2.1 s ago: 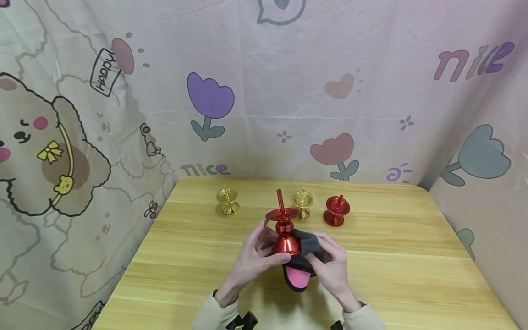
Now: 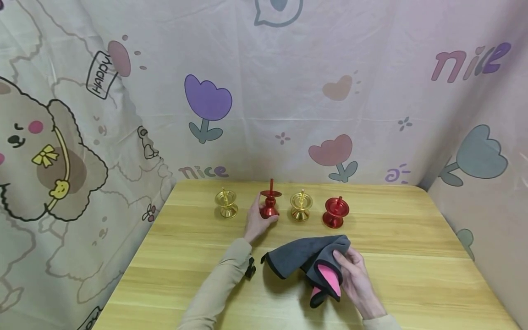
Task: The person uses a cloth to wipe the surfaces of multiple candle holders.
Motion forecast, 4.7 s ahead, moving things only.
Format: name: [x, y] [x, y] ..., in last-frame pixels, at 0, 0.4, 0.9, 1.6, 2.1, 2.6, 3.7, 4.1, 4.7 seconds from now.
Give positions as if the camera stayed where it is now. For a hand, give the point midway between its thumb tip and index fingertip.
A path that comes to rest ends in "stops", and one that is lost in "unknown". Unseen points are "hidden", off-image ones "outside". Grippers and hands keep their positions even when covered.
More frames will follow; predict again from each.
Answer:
gold candle holder: [226, 203] [226, 203] [226, 203] [226, 203] [226, 203] [225, 203] [231, 214] [252, 224] [288, 242]
gray and pink cloth: [312, 259] [312, 260] [313, 260] [313, 261] [313, 261] [313, 262] [320, 250] [322, 243] [315, 239]
left hand: [263, 205] [263, 207] [261, 208] [249, 211] [217, 203] [219, 200] [224, 203] [247, 215] [289, 229]
right hand: [330, 252] [331, 252] [331, 253] [331, 252] [331, 253] [331, 254] [340, 245] [341, 238] [323, 229]

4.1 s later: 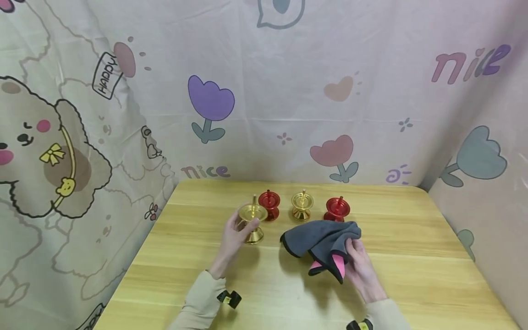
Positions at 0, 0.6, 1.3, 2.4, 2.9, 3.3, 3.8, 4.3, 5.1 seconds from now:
gold candle holder: [253, 223] [289, 239] [291, 240] [294, 244] stops
gray and pink cloth: [323, 242] [316, 237] [314, 250] [313, 256] [316, 258] [314, 259] [318, 257] [316, 260] [317, 261]
left hand: [249, 214] [290, 228] [295, 234] [299, 246] [298, 245] [301, 248] [302, 246] [304, 248] [298, 243]
right hand: [342, 236] [324, 228] [302, 236] [303, 242] [303, 249] [299, 247] [310, 241] [301, 247] [305, 239]

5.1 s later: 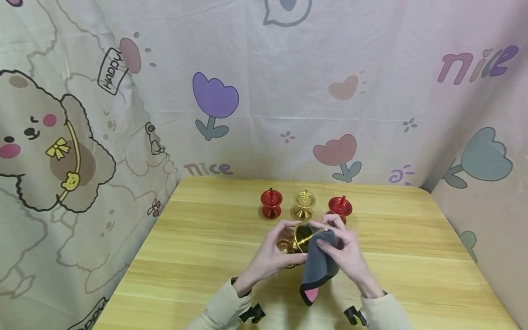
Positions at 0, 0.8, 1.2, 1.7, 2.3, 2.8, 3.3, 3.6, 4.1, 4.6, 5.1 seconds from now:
gray and pink cloth: [319, 259] [309, 256] [316, 255] [321, 248] [325, 250] [324, 251] [320, 246] [322, 247] [320, 253] stops
left hand: [301, 242] [299, 235] [302, 236] [297, 246] [298, 248] [294, 249] stops
right hand: [308, 238] [309, 244] [312, 242] [319, 235] [321, 235] [316, 238] [314, 234] [316, 236] stops

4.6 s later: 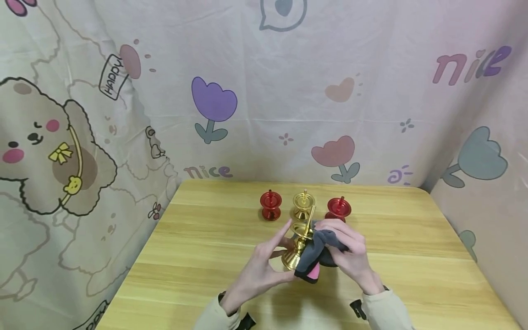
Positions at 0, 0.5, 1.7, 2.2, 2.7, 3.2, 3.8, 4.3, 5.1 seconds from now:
gold candle holder: [299, 245] [302, 244] [301, 247] [299, 244] [297, 242] [289, 230] [294, 232] stops
left hand: [292, 249] [292, 249] [289, 251] [289, 250] [286, 246] [280, 233] [285, 237] stops
right hand: [315, 235] [317, 236] [316, 237] [314, 238] [313, 231] [321, 228] [302, 239] stops

